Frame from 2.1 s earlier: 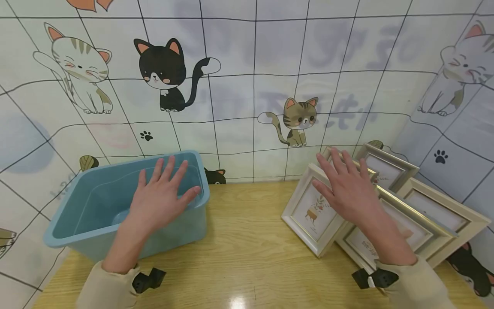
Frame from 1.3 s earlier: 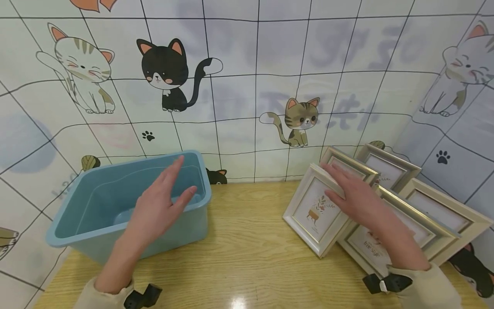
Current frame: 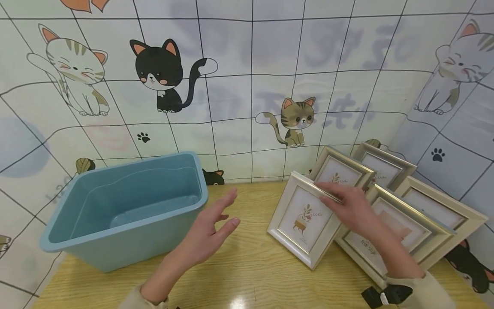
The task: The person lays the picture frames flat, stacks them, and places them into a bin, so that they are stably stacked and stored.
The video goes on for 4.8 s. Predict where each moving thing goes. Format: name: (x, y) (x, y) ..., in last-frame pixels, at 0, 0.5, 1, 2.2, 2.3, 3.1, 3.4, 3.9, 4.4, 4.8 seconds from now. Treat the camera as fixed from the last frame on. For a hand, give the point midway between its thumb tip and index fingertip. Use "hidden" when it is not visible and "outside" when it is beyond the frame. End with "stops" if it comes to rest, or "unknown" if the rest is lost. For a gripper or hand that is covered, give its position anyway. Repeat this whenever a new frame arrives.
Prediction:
white picture frame with plant print: (304, 220) (285, 235) (276, 245) (274, 246) (272, 246) (270, 248) (267, 252) (265, 263) (266, 270) (266, 270)
left hand: (240, 205) (249, 205) (258, 210) (257, 223) (254, 224) (241, 231) (237, 230) (237, 237) (242, 241) (242, 244)
right hand: (321, 191) (305, 202) (301, 207) (304, 209) (303, 210) (306, 224) (305, 235) (304, 256) (305, 268) (304, 269)

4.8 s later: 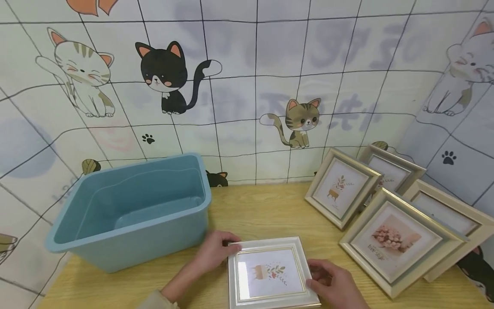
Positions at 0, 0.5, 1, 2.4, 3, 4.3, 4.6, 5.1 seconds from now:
gold picture frame with pink flower photo: (394, 239) (394, 239) (394, 239) (394, 239) (393, 239) (311, 253) (294, 258) (284, 258)
left hand: (245, 246) (245, 247) (239, 248) (239, 248) (239, 249) (258, 224) (271, 225) (274, 222)
right hand: (309, 274) (309, 275) (316, 266) (425, 208) (420, 212) (350, 222) (330, 225) (322, 224)

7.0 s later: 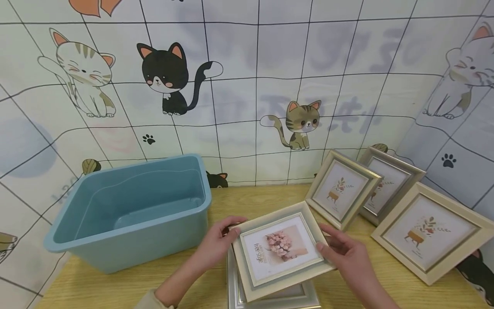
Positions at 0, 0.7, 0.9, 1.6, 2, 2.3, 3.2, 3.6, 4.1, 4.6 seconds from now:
gold picture frame with pink flower photo: (279, 249) (269, 263) (270, 265) (269, 270) stops
left hand: (248, 225) (241, 234) (241, 238) (241, 243) (242, 243) (242, 243) (243, 242) (243, 241) (243, 241) (239, 233)
right hand: (321, 234) (311, 263) (311, 264) (310, 272) (310, 272) (313, 266) (379, 163) (364, 161) (359, 165) (366, 164)

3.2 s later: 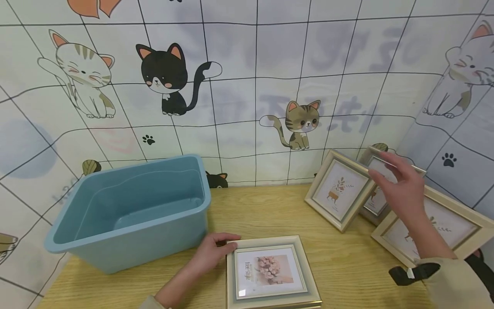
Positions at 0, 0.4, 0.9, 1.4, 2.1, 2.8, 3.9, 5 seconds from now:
gold picture frame with plant print: (339, 190) (339, 190) (338, 190) (337, 188) (309, 210) (283, 246) (284, 248) (278, 247)
left hand: (242, 242) (242, 241) (243, 242) (239, 233) (250, 213) (269, 213) (268, 223) (255, 226)
right hand: (378, 163) (364, 161) (359, 165) (365, 164) (344, 183) (317, 211) (322, 214) (320, 220)

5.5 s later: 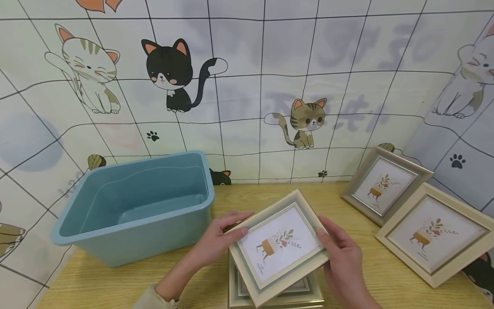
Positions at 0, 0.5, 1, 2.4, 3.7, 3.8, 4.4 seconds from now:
gold picture frame with plant print: (278, 246) (272, 252) (272, 259) (271, 261) (268, 265) stops
left hand: (254, 222) (245, 224) (246, 230) stops
right hand: (322, 222) (314, 241) (312, 257) (314, 255) unknown

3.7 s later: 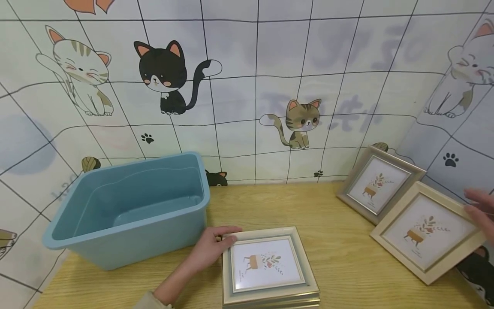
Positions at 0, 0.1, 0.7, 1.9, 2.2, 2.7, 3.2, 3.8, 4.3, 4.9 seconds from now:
cream wooden picture frame with plant print: (426, 231) (426, 231) (423, 233) (351, 225) (307, 241) (275, 255) (276, 255) (286, 243) (281, 236) (270, 245)
left hand: (243, 234) (243, 234) (242, 233) (247, 212) (261, 207) (268, 210) (268, 215) (265, 224) (257, 214) (249, 218)

